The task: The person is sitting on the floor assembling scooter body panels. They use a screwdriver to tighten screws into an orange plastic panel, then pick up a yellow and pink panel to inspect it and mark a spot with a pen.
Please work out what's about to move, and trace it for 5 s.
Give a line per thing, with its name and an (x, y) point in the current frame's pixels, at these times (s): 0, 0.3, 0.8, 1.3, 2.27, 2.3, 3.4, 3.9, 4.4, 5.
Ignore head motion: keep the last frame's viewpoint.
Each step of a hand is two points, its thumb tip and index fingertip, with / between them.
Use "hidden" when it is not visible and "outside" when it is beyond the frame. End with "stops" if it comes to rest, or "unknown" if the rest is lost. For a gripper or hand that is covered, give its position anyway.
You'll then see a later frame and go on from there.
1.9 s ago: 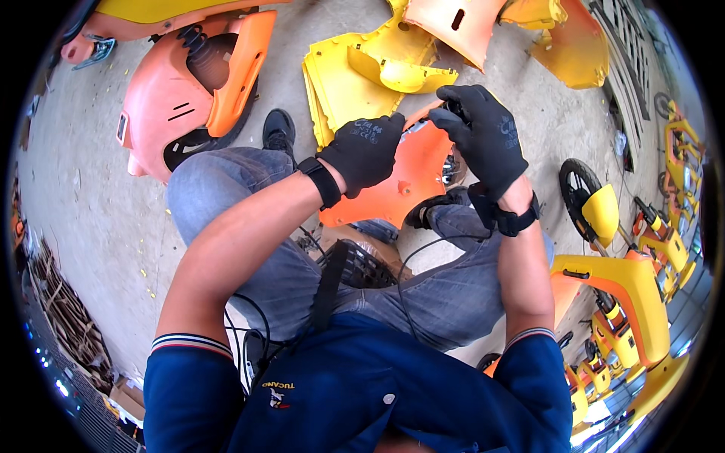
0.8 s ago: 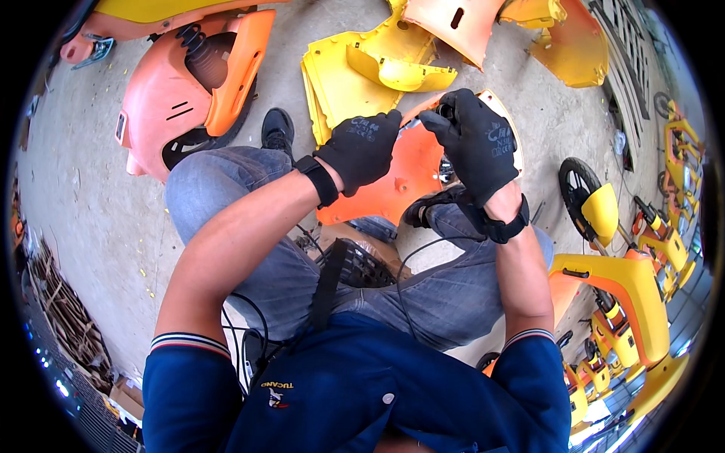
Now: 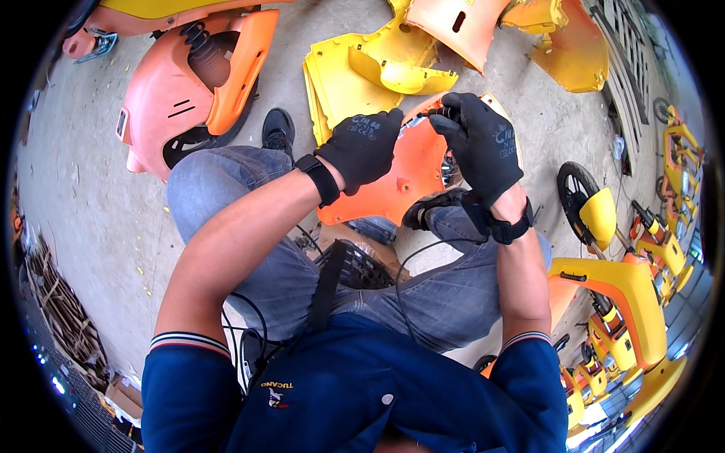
orange plastic scooter panel with white light insert: (408, 166) (408, 166) (423, 104) (414, 65) (429, 64) (428, 65) (416, 61) (403, 76) (407, 75) (436, 60)
black stubby screwdriver: (444, 112) (450, 112) (485, 96) hidden hidden hidden hidden hidden hidden (510, 131)
left hand: (384, 143)/(391, 126) (386, 144)/(393, 125) (393, 97)/(384, 72) (372, 56)/(362, 46) (390, 75)/(403, 73) (388, 74)/(401, 72) (379, 87)/(394, 82) (360, 137)/(374, 99) (377, 136)/(381, 100) (411, 88)/(408, 62)
right hand: (439, 121)/(448, 111) (433, 114)/(449, 111) (510, 98)/(495, 92) (440, 135)/(445, 139) (437, 125)/(441, 143) (435, 125)/(440, 143) (437, 163)/(436, 164) (430, 160)/(430, 159) (430, 159)/(429, 159) (486, 154)/(485, 153)

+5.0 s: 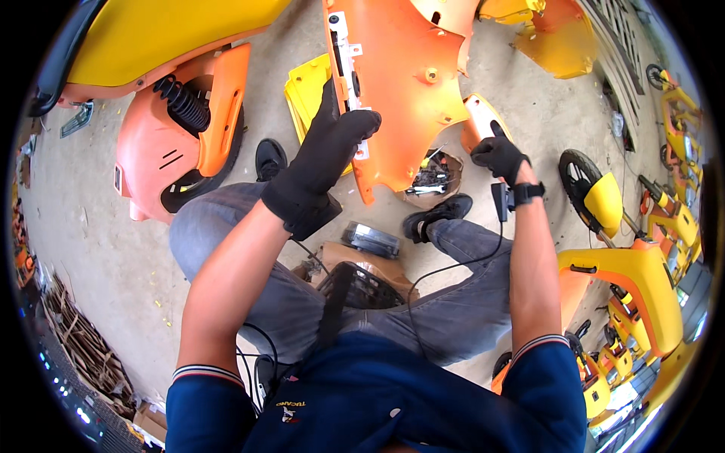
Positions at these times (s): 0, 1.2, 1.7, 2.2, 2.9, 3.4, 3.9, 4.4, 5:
orange plastic scooter panel with white light insert: (399, 82) (417, 84) (416, 84) (430, 93) (428, 91) stops
black stubby screwdriver: (497, 131) (411, 178) (418, 177) (410, 180) (424, 179) (422, 178) stops
left hand: (375, 118)/(371, 87) (400, 117)/(372, 79) (400, 120)/(374, 82) (401, 116)/(366, 83) (409, 113)/(392, 77) (412, 118)/(386, 78) stops
right hand: (475, 159)/(474, 158) (389, 180)/(385, 168) (392, 177)/(391, 166) (382, 183)/(377, 168) (395, 180)/(393, 168) (392, 180)/(393, 169) (390, 176)/(398, 163) (393, 174)/(401, 150) (391, 176)/(399, 152)

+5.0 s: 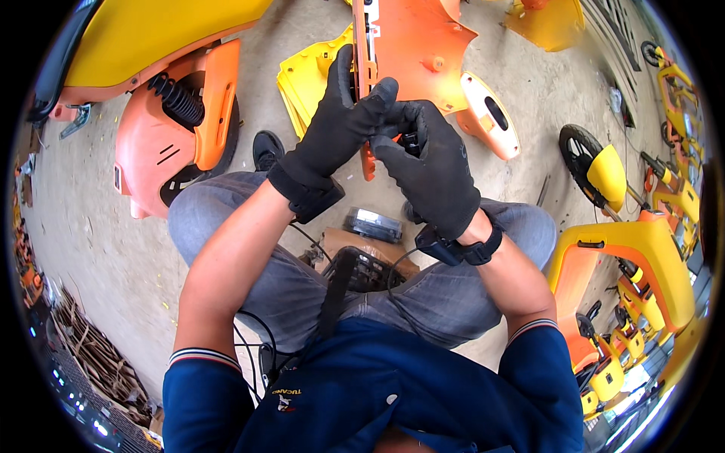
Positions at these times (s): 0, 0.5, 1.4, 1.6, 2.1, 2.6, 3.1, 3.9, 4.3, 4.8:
orange plastic scooter panel with white light insert: (410, 54) (413, 56) (420, 67) (419, 69) (421, 81) (421, 83) (418, 84) (406, 89) (404, 88) (399, 83)
black stubby screwdriver: (409, 142) (408, 142) (407, 145) (405, 147) (404, 143) (403, 145) (402, 143) (443, 118) (438, 123) (430, 132)
left hand: (397, 85)/(368, 51) (397, 88)/(370, 52) (387, 84)/(373, 60) (390, 87)/(361, 62) (390, 82)/(377, 67) (390, 86)/(390, 78) (387, 103)/(386, 84) (380, 104)/(376, 82) (379, 104)/(378, 82) (374, 101)/(374, 83)
right hand: (381, 144)/(387, 121) (381, 145)/(389, 121) (376, 150)/(380, 138) (373, 149)/(379, 144) (376, 147)/(380, 145) (376, 147)/(380, 150) (379, 145)/(377, 147) (445, 121)/(439, 87) (441, 120)/(440, 102) (426, 135)/(421, 120)

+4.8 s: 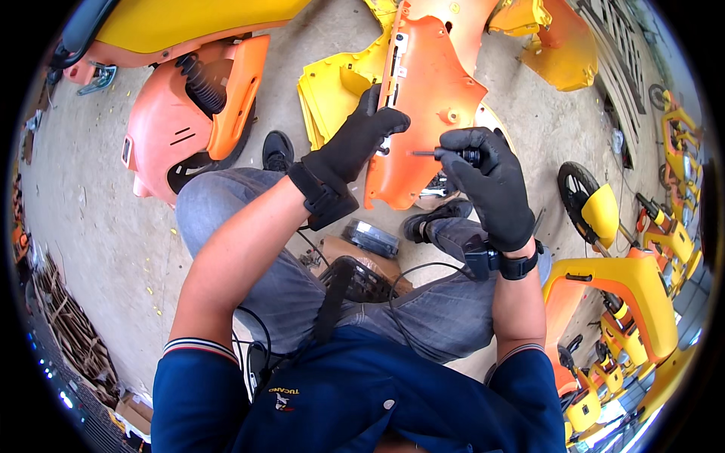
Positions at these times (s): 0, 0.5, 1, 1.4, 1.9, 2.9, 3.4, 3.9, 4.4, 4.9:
black stubby screwdriver: (452, 155) (435, 159) (431, 158) (409, 163) (406, 166) (405, 165) (408, 164) (419, 165) stops
small black screw: (384, 151) (385, 151) (385, 150) (384, 155) (389, 164) (386, 162) (385, 162) (386, 163) (390, 163) (392, 164)
left hand: (402, 119)/(402, 102) (401, 115)/(401, 100) (403, 117)/(401, 101) (406, 122)/(400, 102) (414, 128)/(402, 112) (419, 123)/(406, 112) (420, 123)/(408, 112) (416, 118)/(405, 111) (415, 108)/(408, 109) (421, 113)/(394, 106)
right hand: (449, 158)/(445, 143) (432, 166)/(432, 147) (424, 166)/(428, 145) (420, 179)/(409, 158) (415, 178)/(401, 153) (422, 185)/(407, 153) (416, 184)/(411, 151) (415, 181)/(416, 146) (419, 175)/(416, 152) (421, 175)/(420, 154)

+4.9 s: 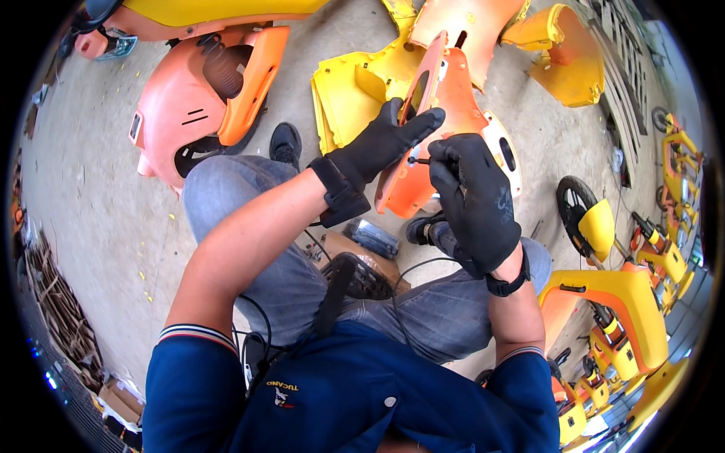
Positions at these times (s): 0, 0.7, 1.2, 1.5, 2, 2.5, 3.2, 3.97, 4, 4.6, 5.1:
orange plastic scooter panel with white light insert: (451, 113) (439, 109) (438, 100) (433, 91) (434, 89) (432, 82) (431, 82) (430, 83) (428, 83) (429, 85) (435, 90)
black stubby screwdriver: (434, 163) (427, 163) (428, 162) (422, 157) (426, 157) (423, 154) (426, 154) (424, 155) (428, 156) (429, 154) (417, 153)
small black screw: (411, 160) (409, 160) (411, 156) (409, 154) (409, 150) stops
left hand: (439, 115)/(409, 106) (429, 113)/(415, 110) (434, 112)/(409, 103) (433, 111)/(402, 87) (432, 109)/(406, 78) (433, 103)/(410, 74) (430, 101)/(407, 74) (431, 101)/(409, 75) (430, 100)/(409, 75) (425, 101)/(407, 81) (430, 105)/(408, 79)
right hand: (438, 173)/(438, 152) (433, 178)/(429, 157) (434, 177)/(429, 154) (431, 173)/(436, 157) (430, 171)/(438, 146) (430, 169)/(433, 149) (428, 167)/(431, 146) stops

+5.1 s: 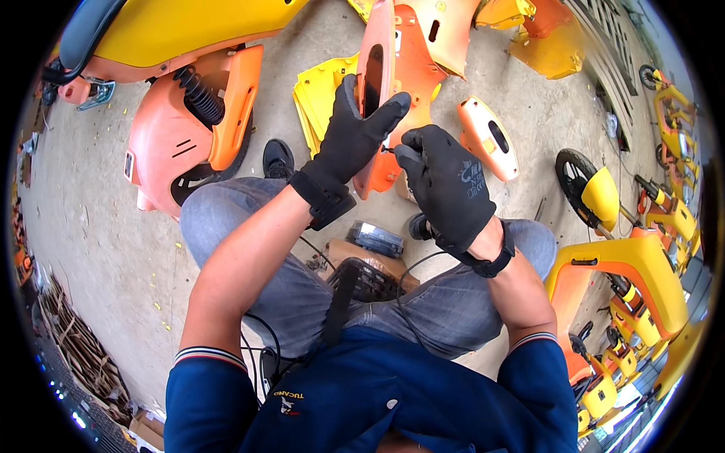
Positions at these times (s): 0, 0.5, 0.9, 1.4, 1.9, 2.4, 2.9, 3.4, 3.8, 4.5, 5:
orange plastic scooter panel with white light insert: (408, 86) (406, 93) (407, 96) (406, 93) (406, 96) (408, 96) (406, 97) (407, 96) (406, 94) (420, 99) (426, 96)
black stubby screwdriver: (398, 152) (416, 151) (416, 146) (414, 143) (414, 143) (416, 146) (412, 145) (414, 146) (415, 144) (522, 89) hidden
small black screw: (384, 148) (383, 143) (381, 143) (380, 140) (379, 142) (379, 143) (379, 141) (379, 143) (381, 142) (363, 137) (372, 158)
left hand: (403, 102)/(381, 79) (394, 94)/(382, 88) (394, 93)/(385, 88) (393, 90)/(381, 90) (392, 92)/(382, 90) (392, 91)/(385, 92) (392, 90)/(382, 92) (393, 91)/(385, 89) (396, 93)/(375, 86) (363, 73)/(398, 72) (371, 112)/(395, 97)
right hand: (407, 162)/(407, 138) (426, 171)/(418, 137) (419, 162)/(423, 135) (426, 166)/(420, 127) (419, 159)/(422, 131) (422, 159)/(425, 131) (413, 164)/(417, 128) (413, 164)/(421, 134) (412, 153)/(427, 142) (538, 100)/(527, 78) (497, 100)/(484, 92)

